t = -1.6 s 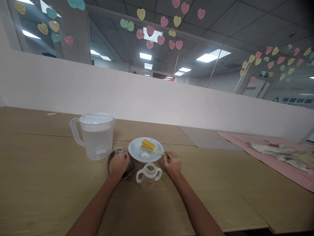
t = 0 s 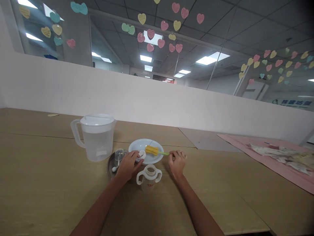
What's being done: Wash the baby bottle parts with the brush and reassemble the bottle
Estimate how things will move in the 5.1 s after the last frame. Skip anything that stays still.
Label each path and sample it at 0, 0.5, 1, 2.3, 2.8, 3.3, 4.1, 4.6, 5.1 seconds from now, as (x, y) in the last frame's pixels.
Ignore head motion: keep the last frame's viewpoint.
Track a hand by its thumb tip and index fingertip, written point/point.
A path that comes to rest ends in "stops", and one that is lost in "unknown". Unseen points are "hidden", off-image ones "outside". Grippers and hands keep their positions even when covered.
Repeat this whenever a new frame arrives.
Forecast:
white screw collar ring: (141, 155) (141, 154) (141, 153) (141, 153) (142, 154) (140, 151) (140, 151) (129, 153) (130, 163)
left hand: (142, 160)/(140, 157) (142, 159)/(140, 149) (142, 158)/(140, 149) (142, 158)/(141, 147) (143, 158)/(141, 147) (140, 156)/(139, 145) (141, 156)/(139, 146) (132, 154)/(130, 152) (131, 164)/(130, 164)

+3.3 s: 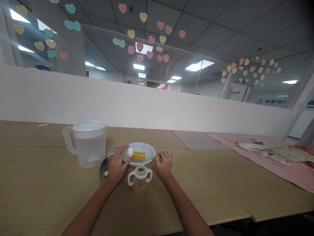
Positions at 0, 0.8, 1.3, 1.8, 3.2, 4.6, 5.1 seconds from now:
yellow sponge brush with green handle: (145, 157) (146, 153) (146, 157) (147, 157) (147, 158) (149, 156) (152, 148)
clear baby bottle with white handles: (140, 178) (140, 178) (140, 178) (140, 178) (140, 178) (148, 175) (128, 156)
white screw collar ring: (130, 152) (130, 152) (120, 155) (121, 165) (121, 167) (116, 171) (116, 171)
left hand: (131, 157)/(129, 147) (131, 158)/(130, 148) (123, 156)/(122, 154) (123, 167)/(122, 167) (126, 167)/(122, 164) (151, 180)/(147, 162) (132, 161)/(125, 151)

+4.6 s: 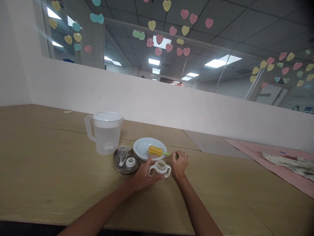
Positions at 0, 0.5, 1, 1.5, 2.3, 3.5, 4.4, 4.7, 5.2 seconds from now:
yellow sponge brush with green handle: (161, 153) (164, 145) (160, 147) (154, 153) (156, 149) (169, 156) stops
clear baby bottle with white handles: (159, 171) (140, 149) (138, 149) (140, 153) (135, 148) (158, 172) (155, 171) stops
thin wire straw brush: (153, 143) (153, 143) (153, 143) (153, 143) (153, 143) (153, 143) (148, 147) (147, 150) (153, 146)
left hand: (163, 177)/(160, 159) (145, 155)/(139, 144) (142, 151)/(140, 142) (141, 154)/(148, 149) (132, 151)/(142, 144) (161, 181)/(156, 158) (128, 150)/(130, 151) (130, 152)/(130, 155) (132, 152)/(129, 157)
right hand: (176, 153)/(174, 156) (175, 150)/(174, 153) (171, 151)/(171, 153) (167, 156)/(168, 154) (172, 154)/(171, 153) (174, 160)/(173, 153) (161, 144)/(158, 142) (150, 151)/(147, 152) (158, 146)/(154, 146)

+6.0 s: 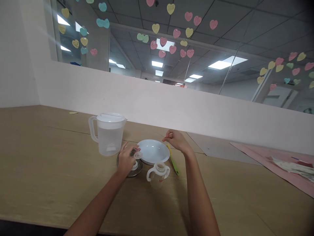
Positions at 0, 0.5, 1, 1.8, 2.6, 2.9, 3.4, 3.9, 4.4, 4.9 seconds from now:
thin wire straw brush: (160, 140) (154, 136) (147, 130) (149, 131) (151, 138) (147, 149) (145, 148) hidden hidden hidden
clear nipple with weighted straw: (138, 155) (145, 155) (145, 153) (144, 153) (144, 152) (145, 153) (147, 154) (144, 154) stops
left hand: (137, 150)/(139, 151) (146, 156)/(149, 155) (146, 155)/(150, 155) (144, 154)/(147, 153) (144, 153)/(147, 154) (145, 154)/(148, 154) (148, 157)/(150, 158) (147, 155)/(150, 159) (144, 152)/(146, 155) (146, 155)/(149, 155)
right hand: (167, 141)/(167, 139) (157, 138)/(156, 134) (149, 140)/(148, 141) (148, 142)/(146, 143) (148, 148)/(145, 149) (146, 151)/(146, 152) (144, 133)/(147, 148) (145, 144)/(140, 141) (141, 148)/(143, 153) (141, 144)/(145, 152)

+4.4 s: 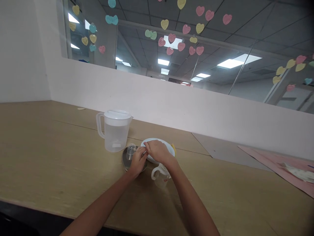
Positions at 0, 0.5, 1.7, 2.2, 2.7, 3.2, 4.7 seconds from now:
thin wire straw brush: hidden hidden (155, 149) (153, 151) (163, 143) (157, 147) (152, 152)
clear nipple with weighted straw: (146, 152) (148, 153) (153, 154) (153, 154) (152, 154) (151, 154) (142, 149)
left hand: (149, 150)/(151, 153) (151, 153)/(153, 153) (153, 155)/(156, 155) (153, 156)/(156, 156) (154, 156)/(154, 158) (154, 155)/(154, 156) (142, 149)/(144, 151)
right hand: (146, 146)/(148, 151) (147, 142)/(150, 150) (153, 134)/(157, 146) (157, 132)/(164, 151) (175, 130)/(176, 140) (165, 148)/(164, 148) (161, 159)/(161, 158)

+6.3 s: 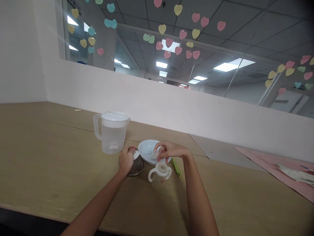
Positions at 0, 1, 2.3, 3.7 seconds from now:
white screw collar ring: (136, 154) (142, 146) (144, 148) (143, 152)
clear nipple with weighted straw: (156, 154) (148, 147) (149, 147) (146, 151)
left hand: (133, 151)/(136, 149) (140, 149)/(140, 144) (143, 148)/(144, 147) (146, 150)/(146, 148)
right hand: (159, 160)/(154, 154) (147, 150)/(148, 151) (148, 150)/(144, 147) (148, 153)/(145, 152)

